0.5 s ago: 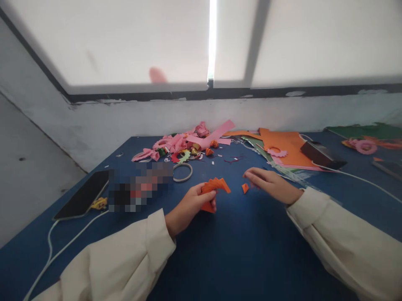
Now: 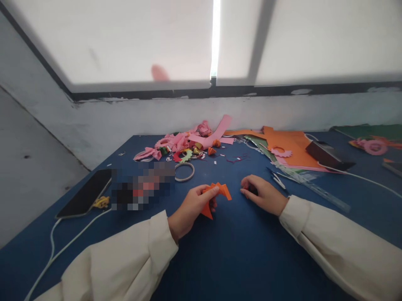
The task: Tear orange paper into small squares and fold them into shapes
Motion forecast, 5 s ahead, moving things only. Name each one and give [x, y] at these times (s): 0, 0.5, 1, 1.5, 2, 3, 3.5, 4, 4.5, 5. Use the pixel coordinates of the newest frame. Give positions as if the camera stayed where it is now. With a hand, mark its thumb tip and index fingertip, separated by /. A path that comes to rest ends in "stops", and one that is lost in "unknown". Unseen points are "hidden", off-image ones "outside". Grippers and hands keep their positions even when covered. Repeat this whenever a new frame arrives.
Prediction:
curved orange origami chain: [215, 191] [211, 184] [201, 185] [201, 185] [209, 186] [242, 154] stops
small folded orange paper piece: hidden hidden hidden [226, 214] [223, 199] [218, 193] [206, 181] [214, 184] [214, 188] [215, 188]
folded orange origami unit: [211, 151] [211, 151] [211, 151] [211, 151] [211, 151] [210, 150] [213, 163] [217, 182] [216, 185] [215, 186]
left hand: [220, 187]/[218, 197] [212, 190]/[213, 174] [232, 202]/[230, 205] [224, 212]/[219, 221] [225, 195]/[223, 209] [218, 189]/[217, 200] [205, 178]/[207, 187] [212, 180]/[216, 190] [208, 186]/[211, 186] [210, 189]/[208, 198]
right hand: [243, 190]/[243, 189] [237, 189]/[235, 187] [220, 194]/[222, 191] [211, 193]/[206, 181] [215, 189]/[210, 186] [210, 153]/[210, 148] [215, 166]/[209, 152] [225, 176]/[212, 160] [215, 188]/[213, 184] [219, 190]/[220, 193]

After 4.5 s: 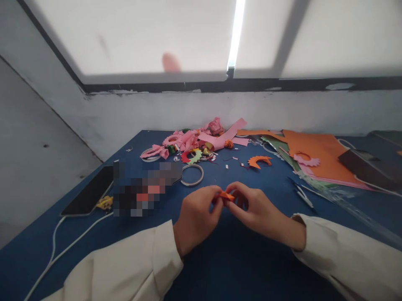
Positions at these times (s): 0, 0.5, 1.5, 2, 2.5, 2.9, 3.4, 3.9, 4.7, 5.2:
small folded orange paper piece: [225, 196] [227, 197] [231, 200] [220, 209] [220, 203] [222, 197] [231, 205] [228, 208] [224, 191] hidden
folded orange origami unit: [229, 197] [228, 197] [233, 200] [224, 206] [226, 201] [227, 199] [235, 211] [229, 209] [224, 191] [220, 180]
left hand: [219, 198]/[223, 197] [222, 201]/[218, 210] [233, 210]/[233, 197] [220, 191]/[225, 209] [232, 201]/[231, 207] [229, 198]/[230, 206] [238, 208]/[232, 220] [240, 214]/[236, 218] [232, 208]/[231, 188] [216, 190]/[217, 192]
right hand: [228, 201]/[226, 195] [233, 203]/[233, 206] [237, 202]/[238, 209] [231, 215]/[225, 214] [229, 214]/[227, 217] [232, 218]/[226, 210] [239, 221]/[236, 222] [240, 229]/[234, 224] [236, 188]/[232, 178] [220, 148]/[224, 142]

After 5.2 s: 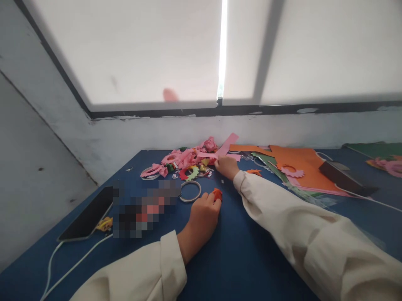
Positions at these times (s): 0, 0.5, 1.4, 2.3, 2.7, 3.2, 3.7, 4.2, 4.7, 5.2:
folded orange origami unit: [217, 195] [221, 187] stops
folded orange origami unit: [224, 163] [224, 163] [222, 167] [249, 217] [233, 222] [232, 221] [230, 220] [239, 224] [244, 222] [244, 226]
cut pink paper strip: [220, 152] [230, 154] [247, 157] stops
left hand: [214, 205]/[216, 207] [221, 204]/[220, 196] [221, 207]/[222, 207] [226, 218]/[225, 217] [218, 213]/[217, 216] [233, 221]/[230, 227] [221, 211]/[223, 208] [236, 222]/[237, 224] [242, 224]/[246, 221] [247, 235]/[251, 224]

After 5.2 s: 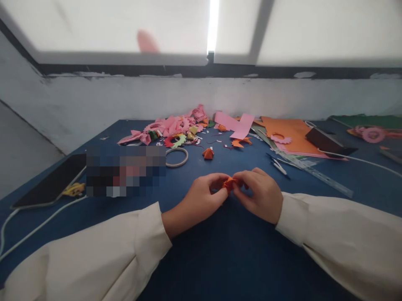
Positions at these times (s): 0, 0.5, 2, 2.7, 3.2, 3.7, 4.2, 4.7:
folded orange origami unit: [229, 183] [231, 184] [228, 184] [228, 182] [228, 185] [226, 190] [215, 190] [204, 191]
left hand: [231, 190]/[236, 180] [235, 191]/[240, 186] [230, 195]/[239, 180] [232, 187]/[234, 180] [228, 189]/[233, 182] [232, 195]/[237, 188] [215, 179]/[206, 190] [216, 171]/[216, 181]
right hand: [234, 185]/[232, 183] [235, 186]/[233, 184] [235, 187]/[227, 181] [234, 183]/[235, 183] [233, 188]/[236, 191] [226, 197]/[233, 201] [230, 186]/[234, 190] [228, 183]/[228, 186]

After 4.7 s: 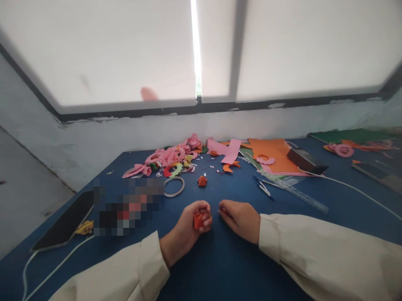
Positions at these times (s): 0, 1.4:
left hand: [208, 202]/[208, 211] [209, 189]/[205, 184]

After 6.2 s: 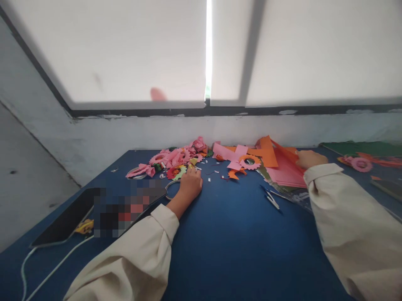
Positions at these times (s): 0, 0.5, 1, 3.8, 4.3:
large orange paper sheet: [288, 156] [293, 148] [253, 208] [231, 223] [232, 224]
left hand: [202, 179]/[199, 172] [202, 179]/[200, 172] [206, 189]/[206, 180] [192, 265]/[225, 255] [202, 269]/[225, 255]
right hand: [291, 160]/[295, 156] [297, 152]/[301, 148] [279, 249]/[253, 241] [302, 191]/[312, 194] [313, 200]/[313, 203]

